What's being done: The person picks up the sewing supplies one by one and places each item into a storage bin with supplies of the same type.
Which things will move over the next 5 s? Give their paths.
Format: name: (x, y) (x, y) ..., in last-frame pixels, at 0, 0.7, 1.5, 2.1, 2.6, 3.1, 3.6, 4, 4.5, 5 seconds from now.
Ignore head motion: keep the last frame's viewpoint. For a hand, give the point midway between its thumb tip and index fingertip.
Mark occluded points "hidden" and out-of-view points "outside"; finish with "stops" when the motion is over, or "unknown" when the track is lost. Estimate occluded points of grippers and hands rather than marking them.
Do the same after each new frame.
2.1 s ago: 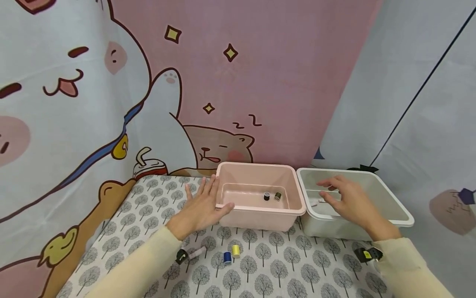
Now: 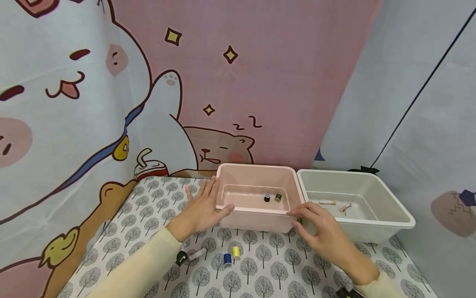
right hand: (296, 221) (283, 230) (269, 249) (256, 260) (245, 259) (239, 256) (238, 254) (238, 255) (239, 253) (239, 248)

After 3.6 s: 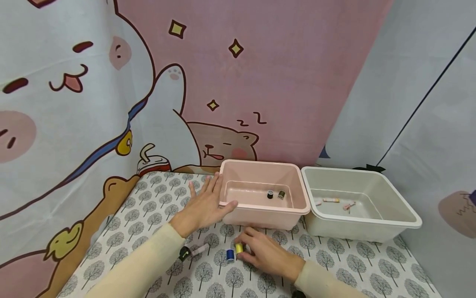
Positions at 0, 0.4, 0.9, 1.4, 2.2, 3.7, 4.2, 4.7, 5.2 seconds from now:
yellow thread spool: (239, 248) (240, 248) (240, 246) (239, 243) (243, 229) (257, 179) (259, 172) (260, 169) (263, 171)
right hand: (241, 251) (241, 252) (242, 250) (242, 245) (248, 233) (261, 182) (263, 174) (264, 171) (268, 172)

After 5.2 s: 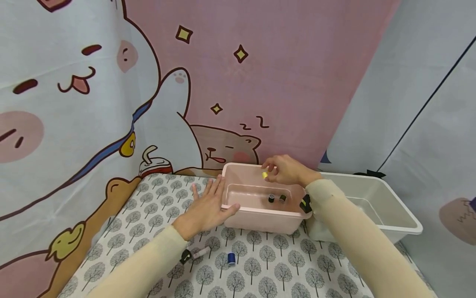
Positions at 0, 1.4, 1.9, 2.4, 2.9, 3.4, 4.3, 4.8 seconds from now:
yellow thread spool: (265, 175) (261, 196) stops
right hand: (270, 175) (272, 189) (270, 208) (265, 224) (259, 240) (247, 258) (234, 263) (235, 261)

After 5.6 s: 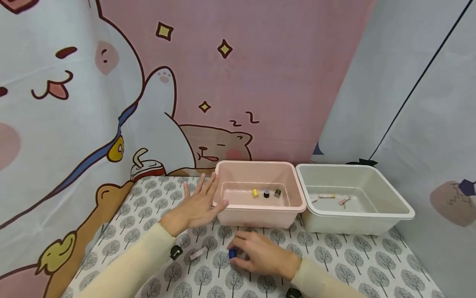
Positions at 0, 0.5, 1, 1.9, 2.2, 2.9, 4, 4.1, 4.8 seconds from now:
blue thread spool: (232, 254) (233, 247) (235, 239) (236, 218) (236, 208) (240, 189) (244, 174) (243, 172) (242, 167)
right hand: (234, 258) (237, 250) (238, 242) (242, 220) (242, 210) (248, 190) (251, 174) (251, 173) (251, 169)

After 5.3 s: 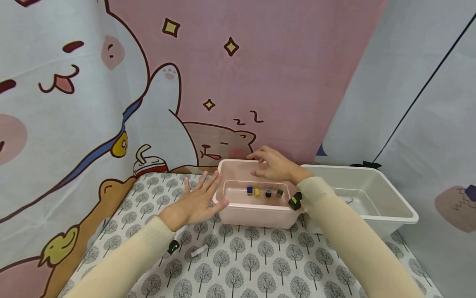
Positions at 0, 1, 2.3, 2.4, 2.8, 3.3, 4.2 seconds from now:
right hand: (254, 166) (254, 176) (249, 213) (248, 216) (244, 232) (233, 252) (216, 255)

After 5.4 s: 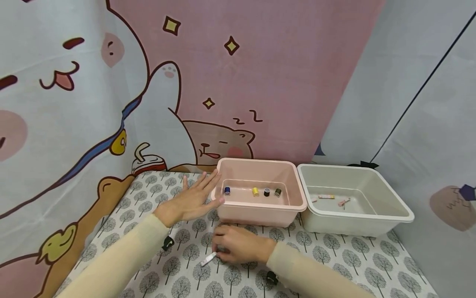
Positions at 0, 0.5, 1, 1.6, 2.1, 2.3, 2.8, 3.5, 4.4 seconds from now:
small white and pink tube: (208, 258) (213, 259) (215, 262) (223, 259) (234, 250) (238, 246) (244, 240) (252, 227) (272, 201)
right hand: (221, 255) (216, 265) (219, 266) (227, 261) (239, 253) (243, 250) (250, 244) (259, 231) (278, 204)

